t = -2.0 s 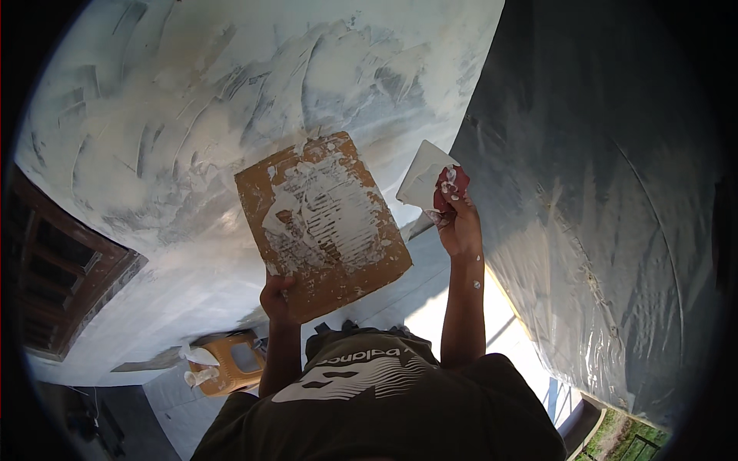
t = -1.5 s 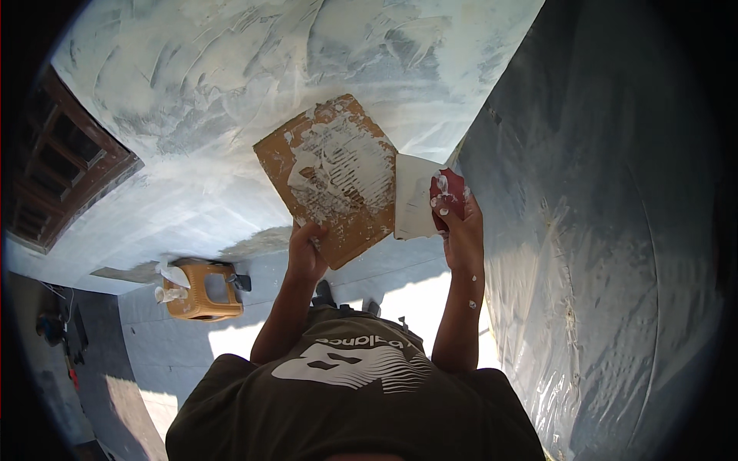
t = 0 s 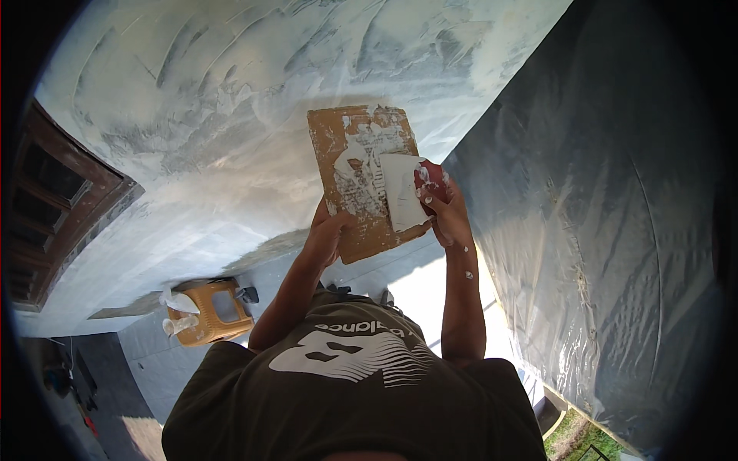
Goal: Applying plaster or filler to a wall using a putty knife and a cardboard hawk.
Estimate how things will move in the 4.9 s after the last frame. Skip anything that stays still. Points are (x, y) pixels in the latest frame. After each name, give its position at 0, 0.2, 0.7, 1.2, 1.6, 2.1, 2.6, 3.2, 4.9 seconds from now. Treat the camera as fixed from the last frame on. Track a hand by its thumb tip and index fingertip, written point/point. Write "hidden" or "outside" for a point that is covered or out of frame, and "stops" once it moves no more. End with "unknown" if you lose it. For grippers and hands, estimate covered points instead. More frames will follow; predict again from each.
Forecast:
plaster-smeared cardboard hawk: (367, 182) (361, 182) (355, 186) (357, 186) (364, 173) (392, 150) (385, 140) (380, 144) (381, 138)
red-handled putty knife: (413, 190) (405, 191) (386, 204) (410, 190) (473, 121) (493, 78) (456, 51) (466, 48) (493, 60)
left hand: (350, 218)/(350, 186) (344, 216)/(346, 186) (339, 217)/(343, 186) (335, 216)/(344, 183) (327, 203)/(336, 174) (349, 175)/(358, 148) (329, 169)/(339, 140) (318, 167)/(331, 140) (319, 166)/(333, 135)
right hand: (420, 192)/(424, 169) (412, 193)/(417, 169) (393, 205)/(400, 183) (422, 194)/(417, 169) (482, 138)/(485, 119) (494, 89)/(500, 81) (441, 71)/(462, 50) (447, 64)/(474, 46) (477, 80)/(501, 63)

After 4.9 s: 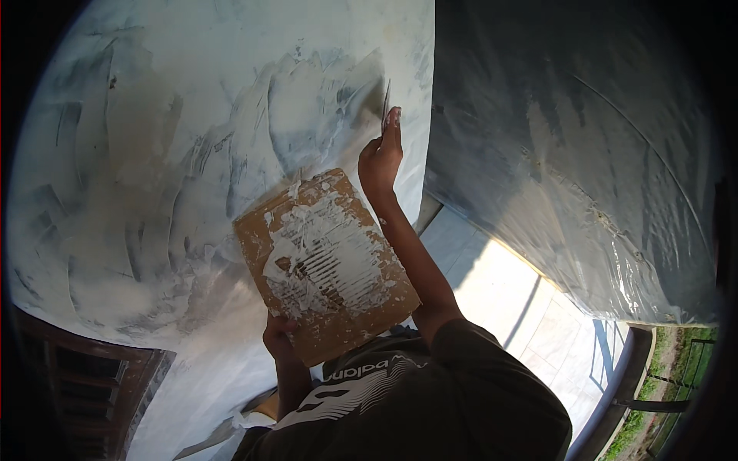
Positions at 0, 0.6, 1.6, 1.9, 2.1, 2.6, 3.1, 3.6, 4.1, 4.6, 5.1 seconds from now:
plaster-smeared cardboard hawk: (325, 266) (318, 269) (329, 264) (328, 262) (325, 266) (330, 264) (320, 268) (316, 284) (293, 404) outside outside
red-handled putty knife: (386, 111) (346, 121) (347, 138) (384, 107) (360, 110) (340, 145) (344, 118) (350, 217) (393, 347) outside outside
left hand: (287, 324)/(286, 286) (281, 327)/(279, 287) (289, 323)/(287, 282) (285, 321)/(284, 283) (285, 325)/(282, 286) (287, 320)/(286, 281) (281, 327)/(279, 288) (285, 351)/(280, 307) (280, 448)/(270, 418) outside outside
right hand: (384, 142)/(394, 109) (337, 152)/(350, 117) (343, 164)/(347, 139) (375, 144)/(393, 110) (343, 143)/(364, 109) (346, 168)/(366, 140) (331, 146)/(346, 116) (348, 222)/(353, 199) (405, 358)/(403, 338) outside outside

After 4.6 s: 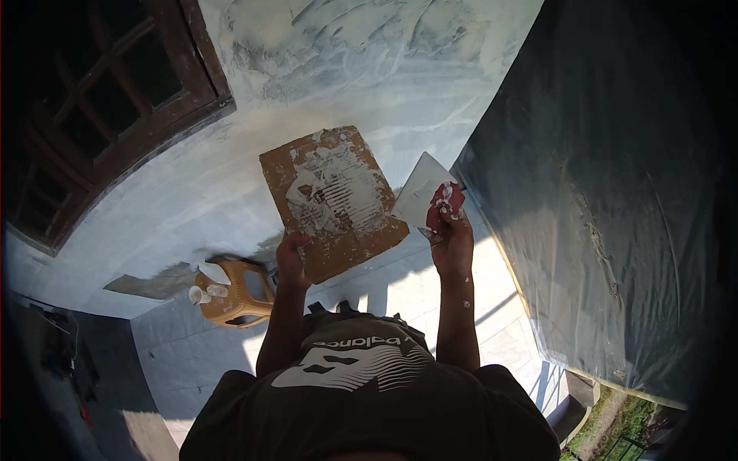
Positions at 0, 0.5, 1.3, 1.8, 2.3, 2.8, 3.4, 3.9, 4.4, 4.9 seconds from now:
plaster-smeared cardboard hawk: (333, 204) (366, 345) outside outside (121, 421) (89, 373) (80, 325) (98, 299) (126, 288) (138, 288)
red-handled putty knife: (430, 195) (433, 344) outside outside (125, 431) (91, 379) (81, 331) (98, 306) (124, 294) (135, 294)
small metal stirring utensil: hidden hidden hidden hidden hidden hidden hidden (129, 298) (155, 290) (159, 285)
left hand: (303, 238)/(311, 219) (348, 379)/(354, 354) outside outside (124, 431)/(124, 423) (92, 385)/(94, 377) (78, 336)/(82, 330) (93, 311)/(97, 305) (118, 295)/(123, 292) (129, 295)/(134, 292)
right hand: (448, 212)/(446, 196) (446, 351)/(451, 330) outside outside (131, 436)/(133, 437) (93, 384)/(98, 389) (85, 343)/(87, 344) (130, 312)/(134, 313) (159, 293)/(160, 288) (163, 284)/(165, 284)

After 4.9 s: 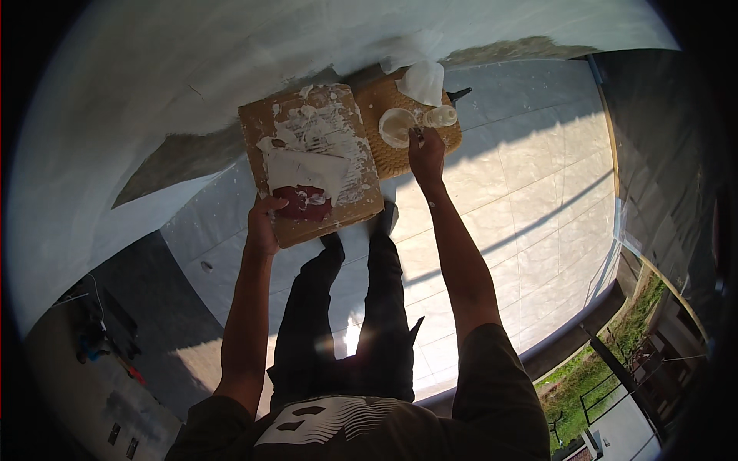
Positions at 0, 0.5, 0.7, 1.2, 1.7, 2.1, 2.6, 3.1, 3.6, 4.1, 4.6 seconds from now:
small metal stirring utensil: (417, 134) (410, 131) (403, 128) (406, 126) (405, 120) (402, 114) (398, 121) (392, 118) (395, 117) (395, 113) (395, 109)
left hand: (280, 201)/(287, 181) (283, 195)/(289, 175) (283, 194)/(290, 177) (284, 194)/(287, 173) stops
right hand: (411, 132)/(415, 132) (410, 130)/(410, 128) (404, 129)/(406, 127) (406, 128)/(407, 125) (406, 122)/(406, 117) (405, 117)/(408, 114) (398, 123)/(400, 123) (394, 117)/(396, 115) (397, 118)/(400, 116) (395, 115)/(398, 114) (394, 112)/(399, 112)

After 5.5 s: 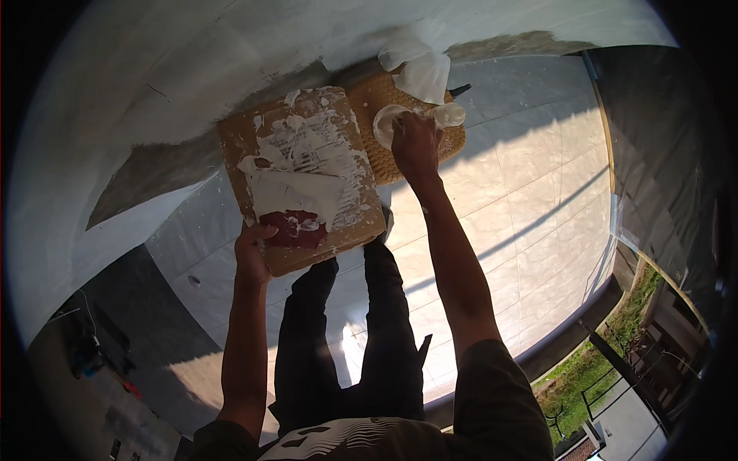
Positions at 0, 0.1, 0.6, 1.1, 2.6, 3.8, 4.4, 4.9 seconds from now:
small metal stirring utensil: (399, 122) (407, 120) (407, 118) (412, 116) (407, 118) (412, 124) (415, 126) (411, 130)
right hand: (399, 124)/(402, 124) (404, 120)/(406, 120) (406, 121)/(410, 121) (412, 119)/(415, 121) (407, 118)/(409, 120) (406, 132)/(409, 130) (407, 135)/(419, 121) (401, 150)/(417, 115)

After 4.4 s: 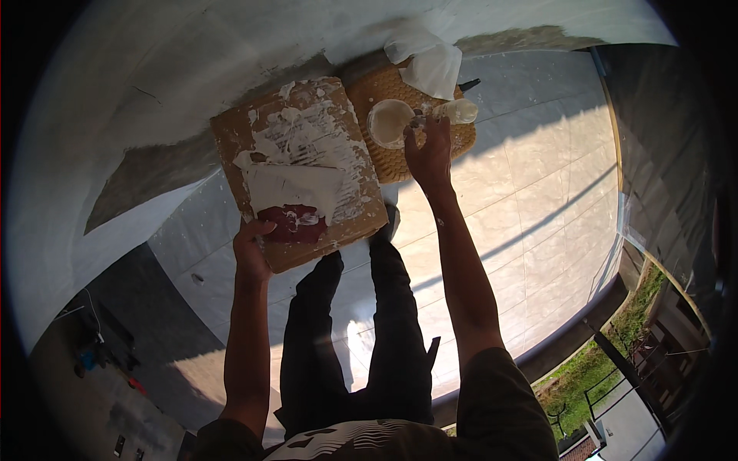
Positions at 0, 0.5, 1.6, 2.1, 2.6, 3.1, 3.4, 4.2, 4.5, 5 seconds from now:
plaster-smeared cardboard hawk: (300, 173) (304, 175) (302, 170) outside hidden hidden hidden hidden hidden hidden
red-handled putty knife: (294, 205) (297, 208) (294, 202) outside hidden hidden hidden hidden hidden hidden
white plastic cup of plaster: (392, 123) (394, 127) (417, 121) hidden hidden hidden hidden hidden hidden hidden
small metal stirring utensil: (417, 121) (414, 125) (439, 128) hidden hidden hidden hidden hidden hidden hidden
left hand: (265, 225)/(267, 196) (270, 226)/(274, 199) (267, 223)/(271, 194) outside unknown
right hand: (409, 131)/(422, 116) (404, 146)/(420, 110) (430, 121)/(427, 100) unknown

